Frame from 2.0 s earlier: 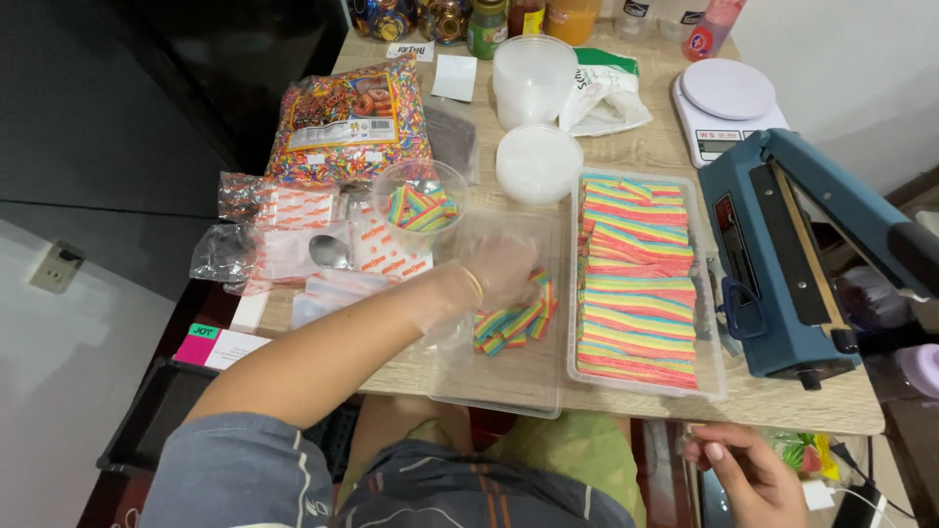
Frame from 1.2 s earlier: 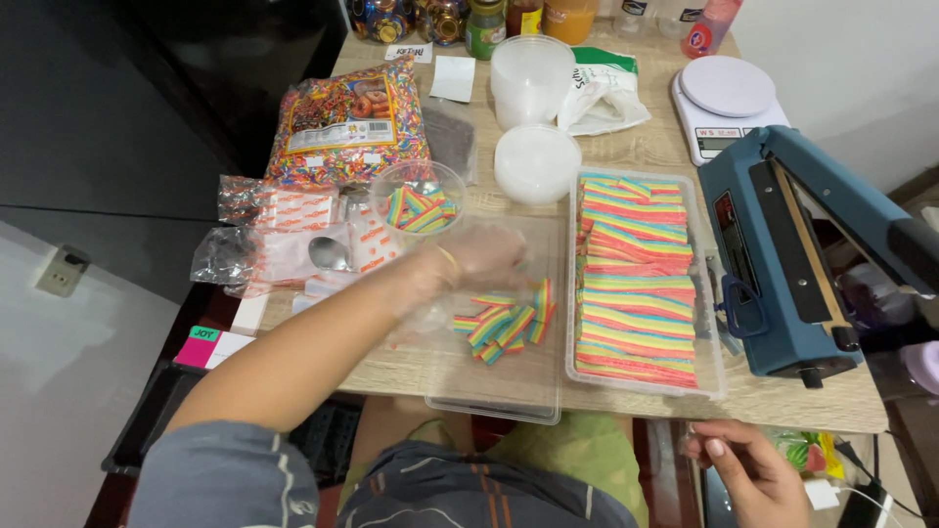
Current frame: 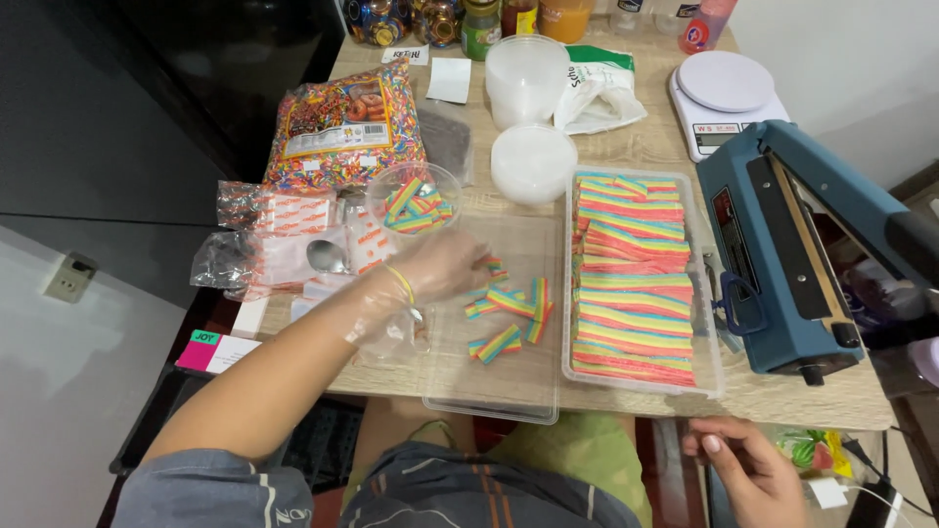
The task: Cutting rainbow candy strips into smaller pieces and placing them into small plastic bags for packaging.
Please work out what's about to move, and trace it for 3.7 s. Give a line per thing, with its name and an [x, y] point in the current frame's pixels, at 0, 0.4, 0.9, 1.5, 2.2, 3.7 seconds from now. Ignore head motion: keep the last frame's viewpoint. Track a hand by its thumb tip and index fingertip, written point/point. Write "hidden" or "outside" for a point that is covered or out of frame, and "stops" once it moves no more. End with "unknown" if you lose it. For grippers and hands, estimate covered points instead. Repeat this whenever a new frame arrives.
cut rainbow candy pieces: [508, 315] [508, 315] [508, 315] [508, 315] [517, 325] [542, 310]
left hand: [496, 276]/[468, 275] [494, 270]/[480, 266] [517, 247]/[497, 250] [453, 216]/[460, 204] [506, 306]/[526, 296] [533, 324]/[538, 301]

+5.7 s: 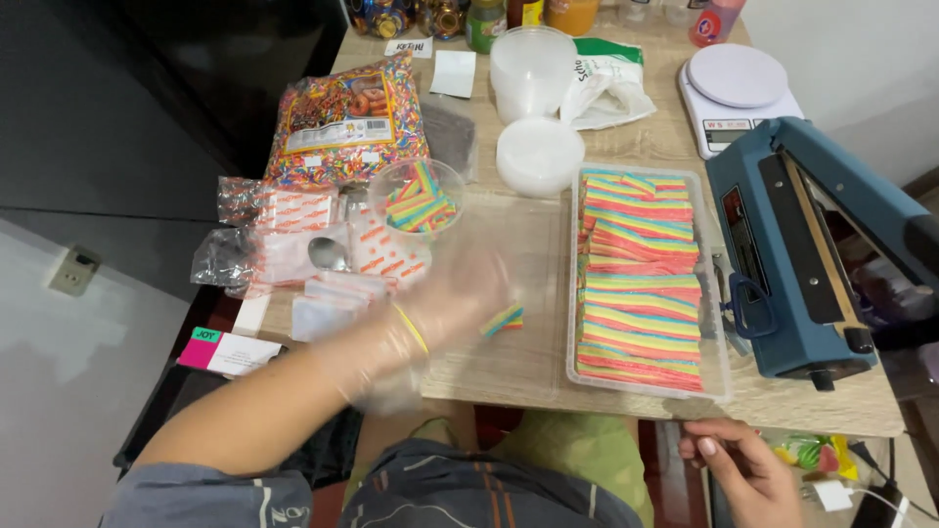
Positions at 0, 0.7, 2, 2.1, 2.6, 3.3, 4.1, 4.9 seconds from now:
round clear plastic cup: [418, 199] [418, 199] [380, 212] [378, 213] [426, 216] stops
rectangular tub of rainbow candy strips: [643, 279] [643, 279] [643, 279] [643, 279] [643, 279] [640, 297] [496, 284] [627, 305]
bundles of small plastic bags: [335, 307] [335, 307] [335, 307] [335, 307] [335, 307] [335, 307] [335, 307] [367, 324]
left hand: [491, 276]/[496, 271] [476, 272]/[476, 281] [366, 257]/[363, 263] [366, 257]/[366, 262] [397, 277]/[399, 254] [579, 318]/[545, 339] [424, 302]/[413, 327] [510, 315]/[490, 331]
right hand: [706, 443]/[692, 429] [714, 457]/[700, 440] [555, 435]/[555, 420] [618, 422]/[631, 404] [709, 405]/[728, 375] [705, 328]/[721, 332] [564, 317]/[577, 331] [709, 347]/[697, 344]

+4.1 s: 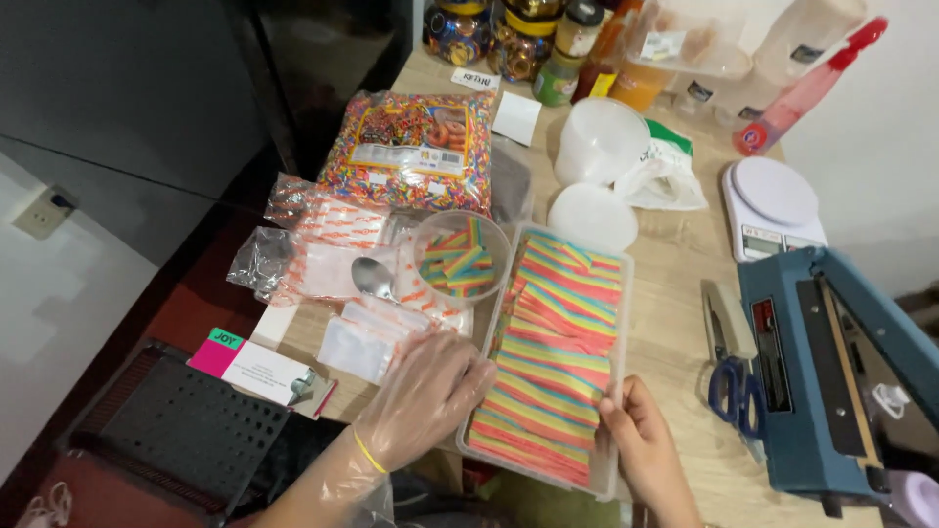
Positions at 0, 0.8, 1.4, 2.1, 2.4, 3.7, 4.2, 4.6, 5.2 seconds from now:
round clear plastic cup: [459, 257] [459, 257] [459, 257] [459, 257] [459, 257] [459, 257] [459, 257] [490, 273] [544, 365]
rectangular tub of rainbow candy strips: [552, 356] [657, 398] [650, 384] [668, 384] stops
blue-handled scissors: [729, 370] [729, 370] [729, 370] [730, 378] [752, 464] [756, 484] [687, 365] [535, 210] [623, 333]
rainbow candy strip: hidden hidden hidden hidden hidden hidden [442, 240] [441, 250] [486, 348]
bundles of small plastic bags: [370, 340] [413, 370] [373, 348] stops
left hand: [490, 367]/[469, 388] [585, 406]/[552, 413] [514, 389]/[509, 375] [622, 342]/[601, 338] [645, 352]/[631, 362] [700, 319]/[683, 321] [454, 222]/[420, 217] [459, 255]/[428, 253] [505, 375]/[479, 364]
right hand: [603, 401]/[613, 417] [731, 458]/[717, 451] [713, 452]/[706, 443] [724, 408]/[760, 385] [777, 520]/[806, 460] outside/[794, 494] [702, 430]/[716, 366] [530, 255]/[543, 223] [634, 388]/[636, 330]

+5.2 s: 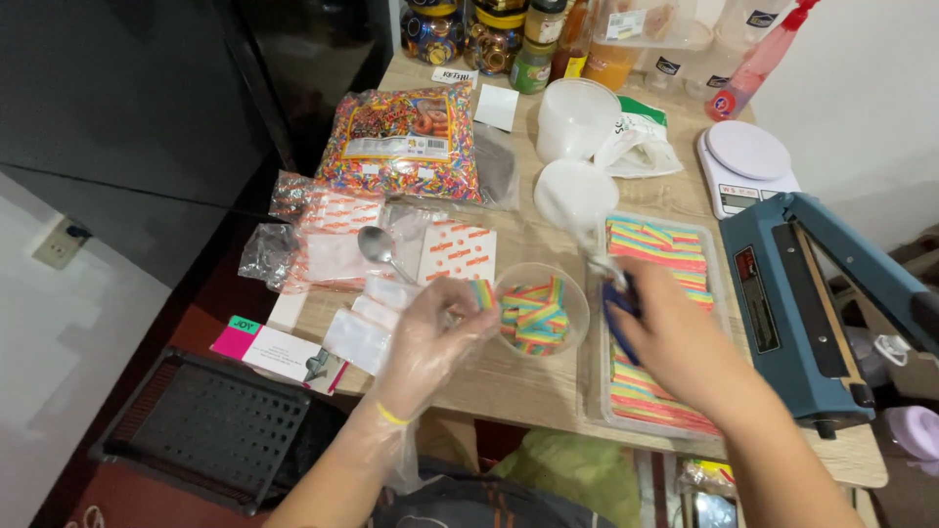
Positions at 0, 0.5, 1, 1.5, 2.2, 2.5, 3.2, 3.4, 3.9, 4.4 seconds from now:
blue-handled scissors: [610, 282] [679, 360] [665, 358] [669, 358] [808, 434] [824, 456] [823, 480] [816, 473] [834, 482] [738, 430]
rainbow candy strip: [480, 296] [547, 254] [575, 277] [582, 282] hidden hidden hidden hidden hidden hidden
left hand: [500, 318]/[476, 312] [534, 288]/[550, 262] [563, 314]/[605, 265] [570, 316]/[609, 275] [621, 295]/[646, 294] [646, 332]/[649, 346] [654, 329]/[653, 340] [663, 332]/[656, 339] [651, 315]/[643, 326] [610, 276]/[607, 278]
right hand: [619, 317]/[616, 267] [688, 401]/[662, 339] [670, 390]/[641, 345] [681, 384]/[652, 346] [815, 502]/[813, 439] [812, 516]/[818, 449] [808, 524]/[810, 466] [803, 514]/[803, 460] [816, 519]/[813, 463] [734, 490]/[734, 412]

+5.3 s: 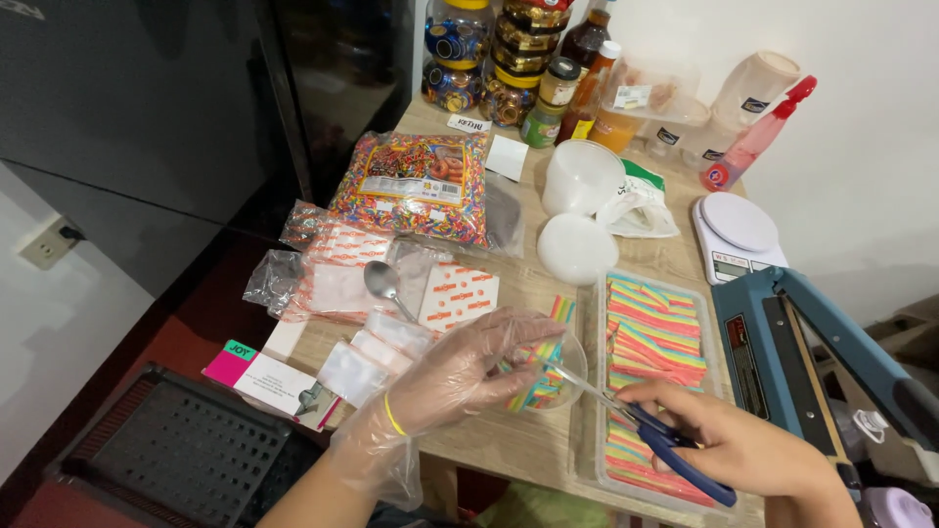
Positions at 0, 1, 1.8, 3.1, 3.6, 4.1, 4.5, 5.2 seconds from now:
blue-handled scissors: [631, 415] [790, 519] outside outside outside [677, 526] [575, 497] [583, 471]
rainbow candy strip: hidden hidden hidden hidden [652, 382] [581, 369] [555, 411] [539, 377]
left hand: [536, 370]/[563, 333] [556, 366]/[583, 358] [704, 438]/[695, 436] [722, 430]/[698, 432] [643, 364]/[640, 369] [528, 357]/[558, 354] [522, 420]/[514, 417] [517, 367]/[540, 354]
right hand: [651, 449]/[618, 405] outside/[785, 505] outside outside outside unknown

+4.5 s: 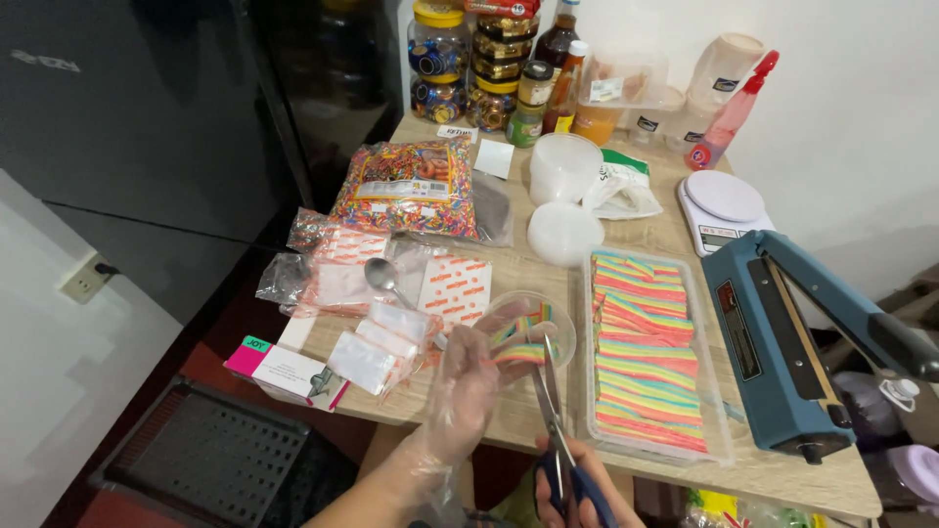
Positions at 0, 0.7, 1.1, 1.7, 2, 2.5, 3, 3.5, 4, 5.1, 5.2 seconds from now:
blue-handled scissors: [559, 444] [569, 425] [572, 424] [571, 416] [596, 418] [807, 434] [889, 495] [809, 503] [669, 485] [694, 487] [698, 486]
rainbow candy strip: [521, 352] [517, 336] [540, 331] [523, 320] hidden hidden hidden hidden hidden hidden hidden
rainbow candy strip: hidden hidden hidden hidden hidden hidden hidden [693, 349] [622, 357] hidden hidden
left hand: [491, 361]/[487, 363] [494, 327]/[519, 318] [515, 339]/[503, 347] [510, 326]/[500, 335] [536, 326]/[516, 332] [597, 315]/[609, 297] [618, 383]/[620, 392] [687, 354]/[684, 338] [592, 366]/[650, 346] [536, 338]/[551, 327] [535, 340]/[540, 339]
right hand: [588, 500]/[538, 442] [583, 474]/[564, 413] [585, 473]/[566, 411] [581, 452]/[560, 408] [611, 464]/[589, 416] [810, 494]/[782, 423] outside/[860, 478] outside/[802, 492] outside/[668, 477] outside/[695, 475] outside/[703, 479]

